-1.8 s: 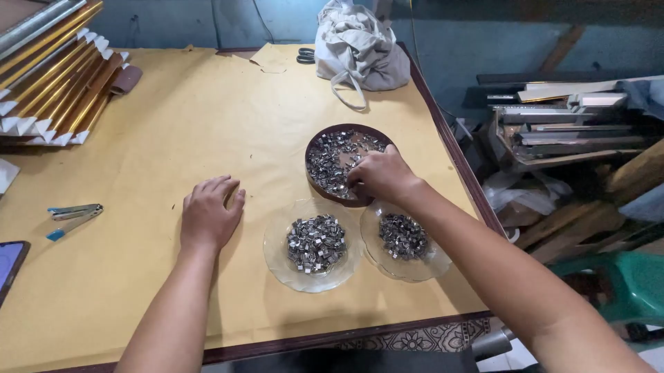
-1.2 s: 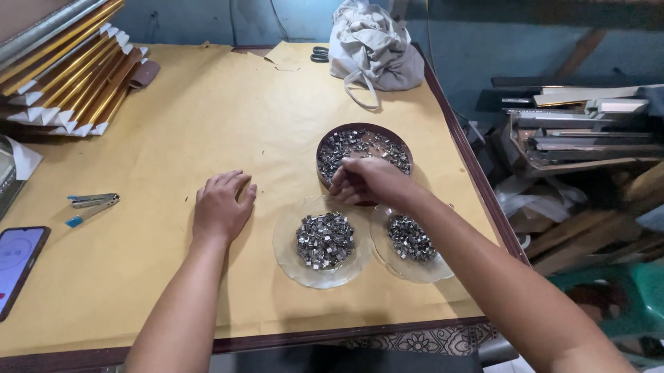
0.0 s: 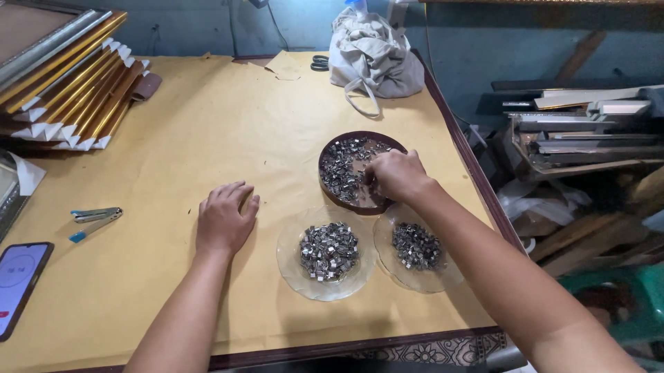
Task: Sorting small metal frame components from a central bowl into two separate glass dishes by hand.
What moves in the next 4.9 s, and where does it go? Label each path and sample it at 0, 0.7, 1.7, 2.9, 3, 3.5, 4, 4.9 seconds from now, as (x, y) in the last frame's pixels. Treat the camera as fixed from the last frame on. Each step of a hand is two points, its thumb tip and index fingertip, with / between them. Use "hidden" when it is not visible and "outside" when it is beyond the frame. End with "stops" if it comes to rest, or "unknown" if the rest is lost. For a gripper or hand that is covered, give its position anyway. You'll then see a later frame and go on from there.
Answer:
right hand: (374, 181)/(368, 182) (366, 181)/(370, 179) (365, 178)/(362, 177) (374, 166)/(370, 174) (365, 168)/(369, 172) (364, 163)/(370, 168) (366, 178)/(366, 177) (357, 173)/(366, 175)

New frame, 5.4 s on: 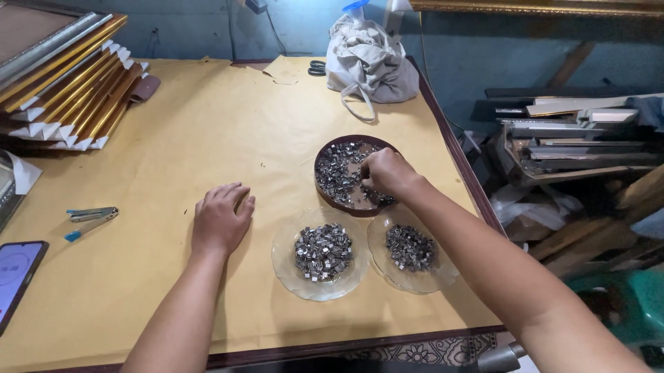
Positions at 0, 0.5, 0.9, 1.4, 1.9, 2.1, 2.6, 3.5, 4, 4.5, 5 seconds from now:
right hand: (362, 183)/(361, 181) (362, 185)/(361, 184) (361, 183)/(366, 181) (364, 190)/(358, 190) (366, 167)/(365, 170) (362, 183)/(365, 181) (359, 167)/(362, 170) (348, 191)/(349, 186) (362, 178)/(365, 176) (361, 193)/(357, 190) (360, 182)/(360, 181)

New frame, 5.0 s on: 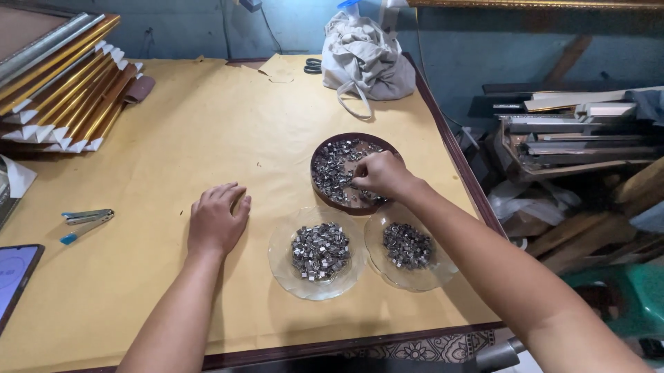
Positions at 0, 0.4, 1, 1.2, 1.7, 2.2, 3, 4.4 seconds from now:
left hand: (250, 199)/(244, 191) (249, 199)/(244, 191) (249, 199)/(244, 192) (249, 199)/(245, 192) (249, 199)/(244, 191) (251, 198)/(245, 190) (250, 200)/(245, 192) (261, 207)/(247, 194)
right hand: (356, 181)/(356, 180) (356, 167)/(361, 170) (354, 176)/(353, 176) (355, 169)/(358, 170) (353, 178)/(355, 178) (353, 198)/(347, 195) (357, 184)/(361, 186) (426, 164)/(430, 153)

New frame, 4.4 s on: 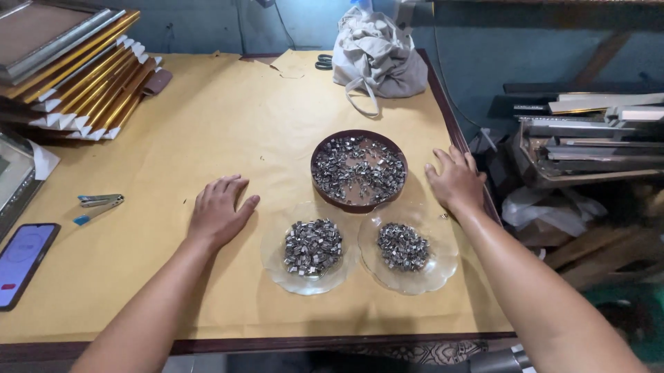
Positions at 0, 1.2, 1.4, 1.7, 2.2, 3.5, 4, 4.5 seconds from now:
left hand: (257, 197)/(246, 185) (350, 185)/(351, 179) (354, 186)/(360, 183) (356, 189)/(357, 186) (364, 188)/(367, 192) (365, 190)/(370, 187) (359, 189)/(358, 184) (360, 179)/(364, 179)

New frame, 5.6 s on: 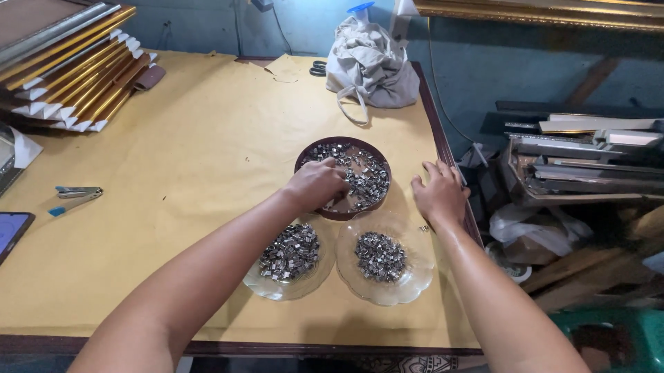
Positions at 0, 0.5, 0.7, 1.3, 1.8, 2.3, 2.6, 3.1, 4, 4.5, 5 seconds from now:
bunch of small silver metal clips: hidden hidden hidden (340, 184) (345, 198) (340, 177) (384, 184) hidden hidden hidden hidden
left hand: (340, 195)/(339, 196) (342, 168)/(339, 172) (335, 193)/(336, 188) (351, 173)/(348, 182) (344, 199)/(345, 196) (341, 163)/(344, 170) (392, 164)/(399, 209) (370, 192)/(370, 190) (350, 187)/(354, 186) (346, 192)/(347, 184) (355, 198)/(356, 198)

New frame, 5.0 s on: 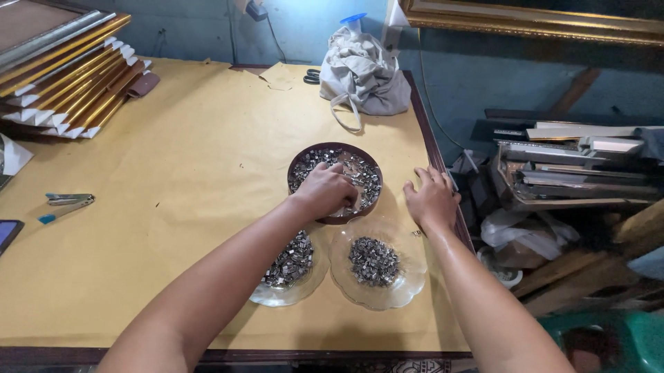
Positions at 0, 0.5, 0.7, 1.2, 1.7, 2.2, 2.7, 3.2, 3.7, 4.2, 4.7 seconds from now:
left hand: (350, 204)/(351, 204) (345, 193)/(348, 190) (344, 198)/(344, 194) (349, 183)/(351, 177) (347, 197)/(350, 185) (351, 195)/(356, 191) (348, 202)/(352, 201) (355, 205)/(359, 204) (293, 219)/(300, 215) (309, 197)/(320, 189) (340, 194)/(340, 191)

